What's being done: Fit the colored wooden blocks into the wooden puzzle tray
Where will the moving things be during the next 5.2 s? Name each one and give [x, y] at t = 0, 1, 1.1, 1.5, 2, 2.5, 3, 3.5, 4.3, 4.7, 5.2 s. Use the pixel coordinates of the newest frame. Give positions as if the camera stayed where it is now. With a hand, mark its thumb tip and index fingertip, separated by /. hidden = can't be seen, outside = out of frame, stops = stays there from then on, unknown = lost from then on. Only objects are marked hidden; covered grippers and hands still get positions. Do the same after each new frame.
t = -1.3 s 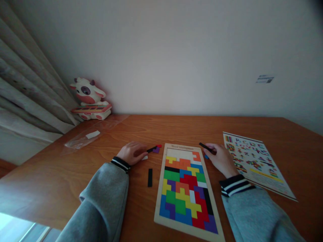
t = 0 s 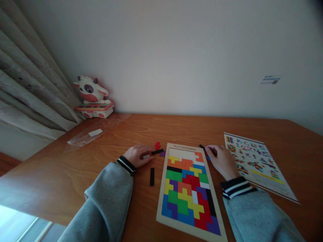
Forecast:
blue puzzle block: [208, 158] [211, 150] [211, 148] [216, 148] [210, 146] [202, 147] [204, 145] [194, 156] [195, 159] [196, 162] [196, 162]
red puzzle block: [157, 145] [157, 145] [157, 145] [158, 145] [156, 144] [166, 147] [170, 141] [169, 143] [169, 143] [172, 144] [171, 145]
left hand: [153, 158]/[155, 151] [147, 158]/[149, 153] [149, 159]/[152, 154] [158, 145]/[158, 143] [157, 148]/[156, 142] [165, 149]/[167, 147] [168, 146]/[169, 143] [169, 148]/[170, 147] [168, 148]/[168, 146] [170, 151]/[169, 145] [170, 151]/[170, 147]
right hand: [207, 148]/[207, 149] [208, 151]/[208, 148] [208, 150]/[208, 147] [212, 148]/[213, 147] [206, 147]/[210, 143] [202, 148]/[202, 142] [204, 148]/[204, 145] [196, 157]/[191, 155] [196, 159]/[191, 154] [198, 154]/[195, 151] [205, 152]/[201, 144]

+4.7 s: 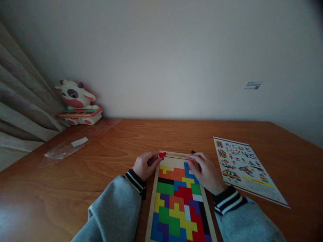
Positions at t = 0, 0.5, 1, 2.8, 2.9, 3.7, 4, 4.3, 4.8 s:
red puzzle block: [162, 155] [161, 157] [146, 151] [178, 172] [190, 162] [187, 159] [177, 164] [176, 164] [182, 164]
left hand: [161, 160]/[161, 154] [161, 160]/[161, 155] [147, 154]/[146, 150] [169, 177]/[170, 172] [161, 171]/[163, 166] [151, 162]/[154, 161] stops
right hand: [190, 162]/[187, 159] [197, 159]/[193, 151] [202, 162]/[198, 154] [182, 173]/[181, 172] [192, 165]/[191, 164] [191, 160]/[192, 157] [183, 161]/[182, 159] [181, 171]/[175, 159] [189, 164]/[186, 158]

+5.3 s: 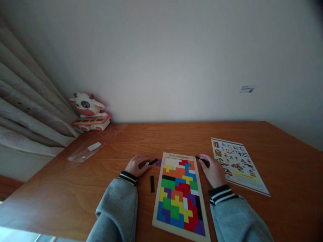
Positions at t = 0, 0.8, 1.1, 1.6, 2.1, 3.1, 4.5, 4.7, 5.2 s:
black bar block: [202, 160] [200, 159] [200, 159] [200, 160] [201, 160] [192, 161] [176, 163] [176, 164] [168, 158]
left hand: [150, 166]/[150, 160] [147, 164]/[148, 162] [155, 165]/[158, 161] [159, 165]/[162, 163] [160, 168]/[161, 165] [154, 163]/[157, 162] stops
right hand: [201, 159]/[199, 156] [200, 160]/[197, 156] [200, 160]/[197, 156] [199, 160]/[196, 157] [199, 160]/[196, 157] [192, 163]/[188, 160] [175, 165]/[176, 163] [175, 165]/[176, 165] [166, 157]/[167, 158]

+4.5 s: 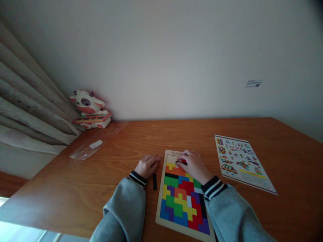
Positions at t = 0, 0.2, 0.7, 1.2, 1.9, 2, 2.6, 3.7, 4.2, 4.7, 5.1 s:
purple puzzle block: hidden hidden hidden hidden hidden [158, 157] [160, 157] [182, 159] [198, 147] stops
black bar block: [179, 161] [179, 162] [171, 156] [174, 157] [179, 157] stops
black bar block: [155, 182] [155, 182] [155, 182] [155, 182] [155, 182] [155, 182] [155, 182] [155, 182] [155, 182] [160, 184] [153, 175]
left hand: [157, 161]/[161, 160] [157, 161]/[161, 160] [157, 161]/[161, 160] [158, 161]/[161, 160] [156, 158]/[159, 157] [155, 156]/[159, 157] [156, 154]/[159, 156] [175, 160]/[173, 157] [155, 174]/[154, 165] [156, 187]/[162, 177] [155, 186]/[154, 169]
right hand: [178, 163]/[178, 161] [177, 163]/[178, 163] [168, 155]/[169, 156] [174, 155]/[178, 148] [185, 152]/[184, 151] [186, 154]/[183, 151] [186, 162]/[180, 154] [185, 157]/[183, 156] [198, 149]/[198, 145] stops

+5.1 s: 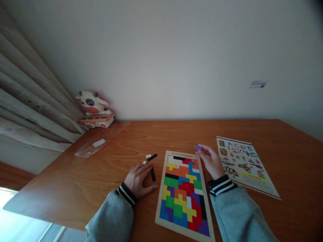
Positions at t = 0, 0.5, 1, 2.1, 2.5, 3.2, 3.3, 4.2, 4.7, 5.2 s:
purple puzzle block: [198, 147] [201, 147] [200, 147] [195, 149] [174, 155] [172, 157] stops
black bar block: [153, 174] [154, 170] [176, 161] stops
left hand: [155, 185]/[154, 169] [156, 171]/[159, 165] [176, 160]/[176, 160] [163, 158]/[166, 155] [166, 159]/[169, 156] [170, 162]/[173, 157] [170, 162]/[173, 157] [166, 160]/[170, 154] [145, 163]/[146, 159] [151, 163]/[152, 161]
right hand: [198, 150]/[199, 146] [201, 149]/[201, 145] [202, 149]/[202, 145] [198, 150]/[199, 148] [176, 153]/[176, 153] [180, 162]/[177, 158] [180, 163]/[177, 159] [186, 158]/[182, 153] [200, 150]/[198, 148] [199, 151]/[197, 149]

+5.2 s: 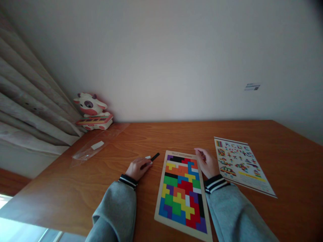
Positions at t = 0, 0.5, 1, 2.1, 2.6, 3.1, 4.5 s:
purple puzzle block: [170, 157] [170, 157] [170, 157] [170, 158] [170, 158] [169, 158] [161, 154]
black bar block: [155, 157] [157, 156] [163, 157] [185, 152] [185, 152] [185, 153] [169, 159]
left hand: [151, 165]/[151, 162] [155, 158]/[156, 155] [160, 158]/[160, 157] [170, 160]/[172, 157] [168, 161]/[169, 155] [169, 161]/[169, 155] [167, 154]/[165, 151]
right hand: [197, 152]/[195, 150] [197, 152]/[194, 151] [196, 153]/[193, 151] [191, 154]/[189, 154] [191, 154]/[189, 154] [191, 155]/[189, 153] [174, 161]/[172, 159]

